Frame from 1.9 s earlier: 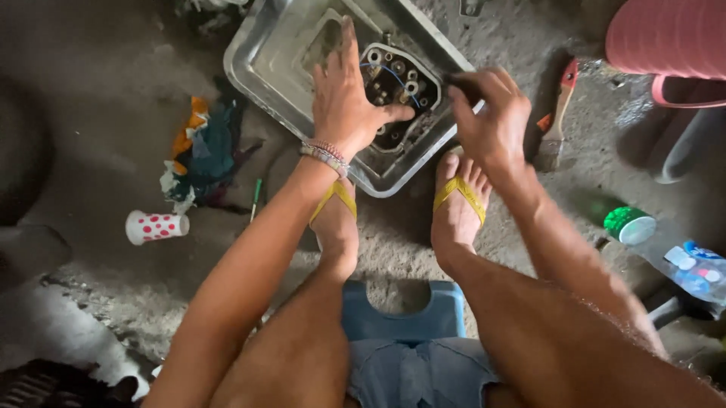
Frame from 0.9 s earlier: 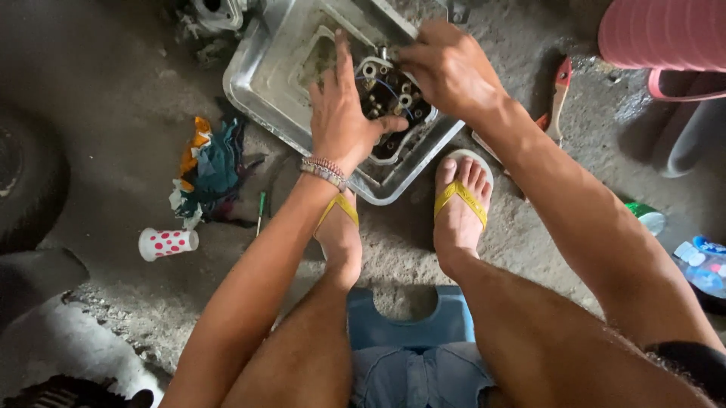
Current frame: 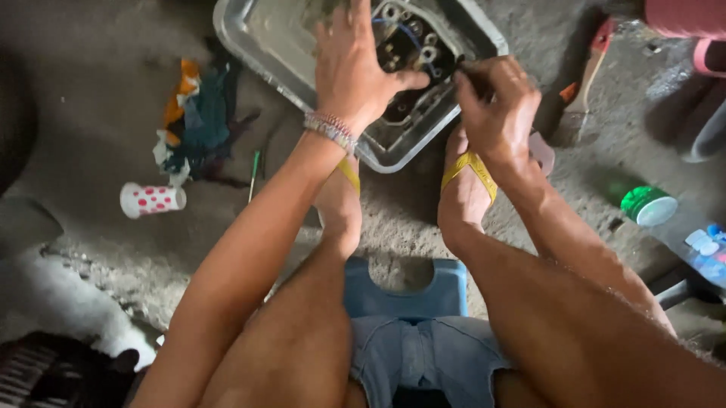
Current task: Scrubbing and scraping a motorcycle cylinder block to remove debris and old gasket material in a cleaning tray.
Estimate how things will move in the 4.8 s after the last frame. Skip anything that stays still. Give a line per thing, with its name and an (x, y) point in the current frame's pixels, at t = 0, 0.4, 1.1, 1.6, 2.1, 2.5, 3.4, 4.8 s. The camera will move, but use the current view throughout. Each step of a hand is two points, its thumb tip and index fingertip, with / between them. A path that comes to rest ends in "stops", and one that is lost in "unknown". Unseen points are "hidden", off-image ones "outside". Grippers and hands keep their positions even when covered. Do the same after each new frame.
metal motorcycle cylinder head: (406, 61) (408, 49) (410, 54) (411, 55) (404, 54) (400, 50) (391, 39) (393, 41)
small dark abrasive pad: (473, 79) (451, 83) (441, 100) (444, 90) (442, 119) (444, 98) (453, 36) (507, 40)
left hand: (432, 77)/outside (437, 62)/outside (439, 68)/outside (439, 66)/outside (394, 113)/outside (378, 106)/outside (432, 72)/outside (435, 73)/outside
right hand: (462, 77)/(465, 72) (445, 81)/(451, 74) (439, 106)/(437, 103) (436, 104)/(434, 101) (439, 121)/(437, 118) (455, 90)/(447, 89) (448, 35)/(452, 22) (504, 50)/(506, 41)

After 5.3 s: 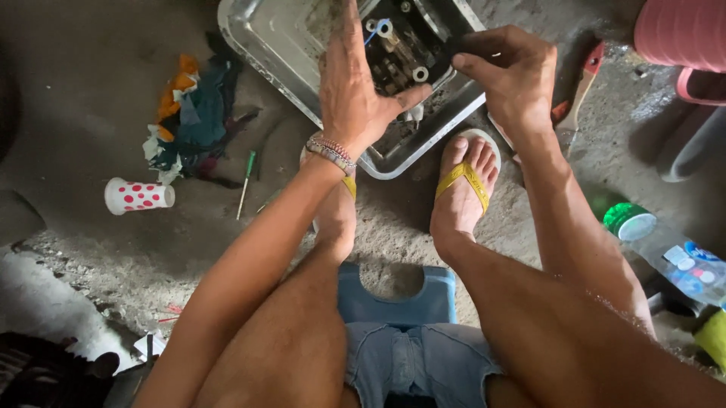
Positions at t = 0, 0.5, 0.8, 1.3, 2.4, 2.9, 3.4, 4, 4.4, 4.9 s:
small dark abrasive pad: (465, 48) (446, 44) (459, 55) hidden (503, 61) (462, 58) (460, 70) (451, 84) (430, 108) (419, 116)
left hand: (433, 85)/outside (430, 87)/(349, 7) (431, 89)/(348, 7) (434, 90)/(350, 6) (431, 88)/(350, 8) (431, 88)/(348, 4) (432, 89)/(350, 9) stops
right hand: (452, 56)/(465, 41) (445, 47)/(453, 34) (457, 63)/(461, 59) outside/(567, 28) (488, 55)/(499, 55) (450, 62)/(465, 54) (455, 75)/(462, 65) (441, 85)/(447, 82) (441, 103)/(439, 98) (421, 110)/(423, 107)

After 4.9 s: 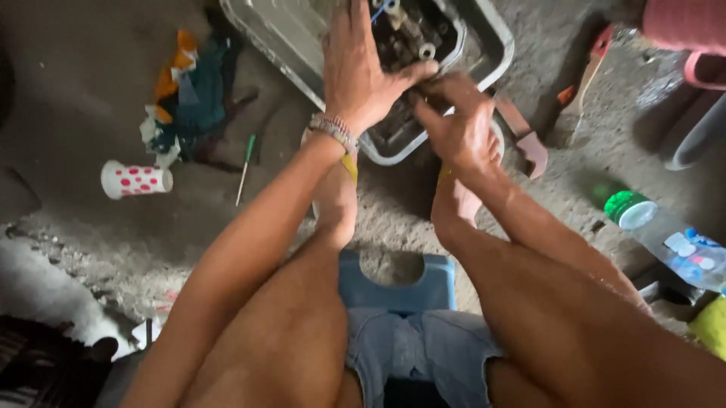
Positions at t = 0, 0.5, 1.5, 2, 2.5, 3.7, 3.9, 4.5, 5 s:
metal motorcycle cylinder head: (408, 33) (408, 40) (404, 32) (400, 32) (406, 49) (409, 55) (409, 53) (403, 55) (403, 55)
small dark abrasive pad: (424, 97) (449, 80) (464, 68) (468, 17) (457, 53) hidden hidden (426, 97) (391, 117)
left hand: (438, 65)/outside (440, 67)/outside (433, 56)/outside (390, 51)/(312, 18) (442, 119)/(375, 10) (425, 99)/(375, 16) (425, 99)/(371, 18) (400, 116)/(337, 55) (386, 134)/(340, 75)
right hand: (426, 91)/(429, 87) (443, 79)/(445, 82) (459, 73)/(467, 72) (461, 20)/(467, 20) (455, 57)/(464, 49) (446, 77)/(427, 69) (447, 106)/(433, 102) (426, 97)/(431, 87) (389, 119)/(383, 95)

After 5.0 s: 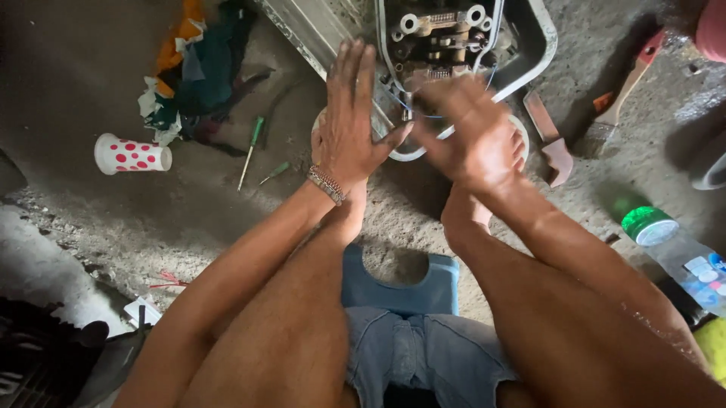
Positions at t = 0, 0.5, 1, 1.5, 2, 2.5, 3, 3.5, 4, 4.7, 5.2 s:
rusty knife with reddish-brown handle: (550, 137) (550, 137) (550, 137) (549, 124) (547, 134) (469, 123) (470, 122) (468, 120) (467, 120) (484, 117) (482, 91)
left hand: (411, 125)/(367, 53) (420, 126)/(404, 64) (431, 130)/(434, 72) (422, 141)/(410, 83) (416, 124)/(396, 69) (429, 86)/(413, 61) (431, 87)/(414, 64) (432, 87)/(413, 64) (432, 86)/(413, 67) (420, 85)/(404, 53) (427, 82)/(409, 67)
right hand: (418, 108)/(416, 82) (434, 127)/(426, 77) (462, 154)/(461, 143) (538, 124)/(551, 105) (549, 120)/(559, 98) (461, 107)/(459, 86) (465, 105)/(458, 82) (463, 104)/(455, 83) (462, 104)/(457, 83) (488, 96)/(494, 76) (466, 84)/(461, 62)

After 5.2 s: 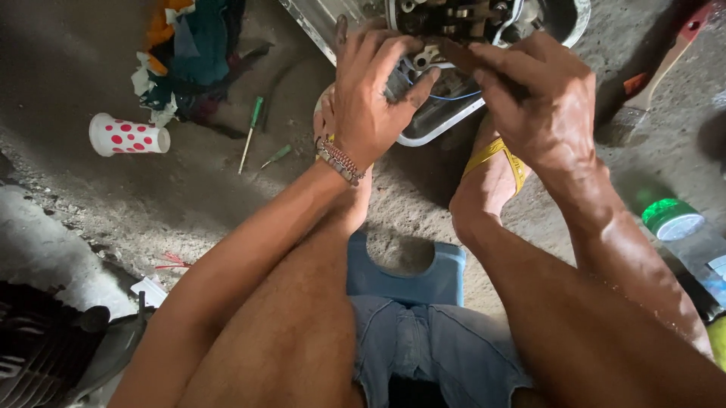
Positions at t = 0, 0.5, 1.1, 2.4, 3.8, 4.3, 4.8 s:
rusty knife with reddish-brown handle: (499, 79) (501, 81) (499, 86) (490, 106) (477, 111) stops
right hand: (481, 70)/(477, 45) (481, 71)/(477, 46) (481, 78)/(474, 55) (488, 87)/(499, 57) (485, 94)/(505, 60) stops

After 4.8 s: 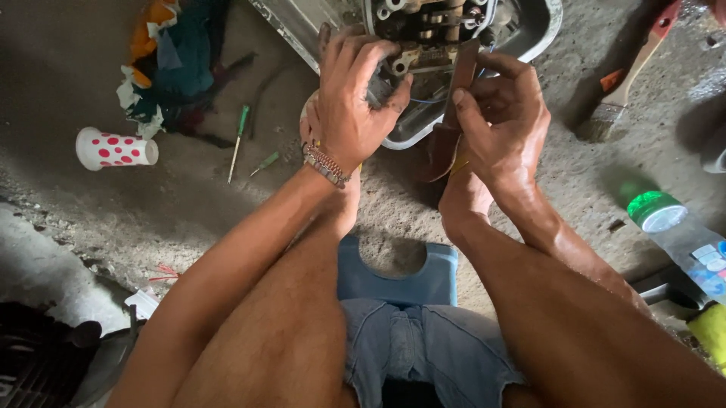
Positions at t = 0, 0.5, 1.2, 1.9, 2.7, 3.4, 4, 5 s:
metal motorcycle cylinder head: (428, 24) (428, 24) (428, 24) (427, 26) (429, 24) (431, 6) stops
rusty knife with reddish-brown handle: (454, 111) (445, 114) (450, 112) (416, 116) (422, 122) (508, 127) (568, 119) (570, 130)
left hand: (406, 73)/(395, 54) (408, 72)/(396, 53) (407, 73)/(395, 54) (390, 82)/(371, 30) (381, 82)/(368, 31) (373, 74)/(355, 31) (308, 53)/(314, 1) (300, 77)/(302, 53)
right hand: (459, 94)/(478, 64) (452, 95)/(471, 65) (455, 93)/(475, 61) (416, 102)/(427, 68) (414, 111)/(417, 79) (519, 104)/(546, 72) (578, 116)/(575, 87) (660, 83)/(657, 56)

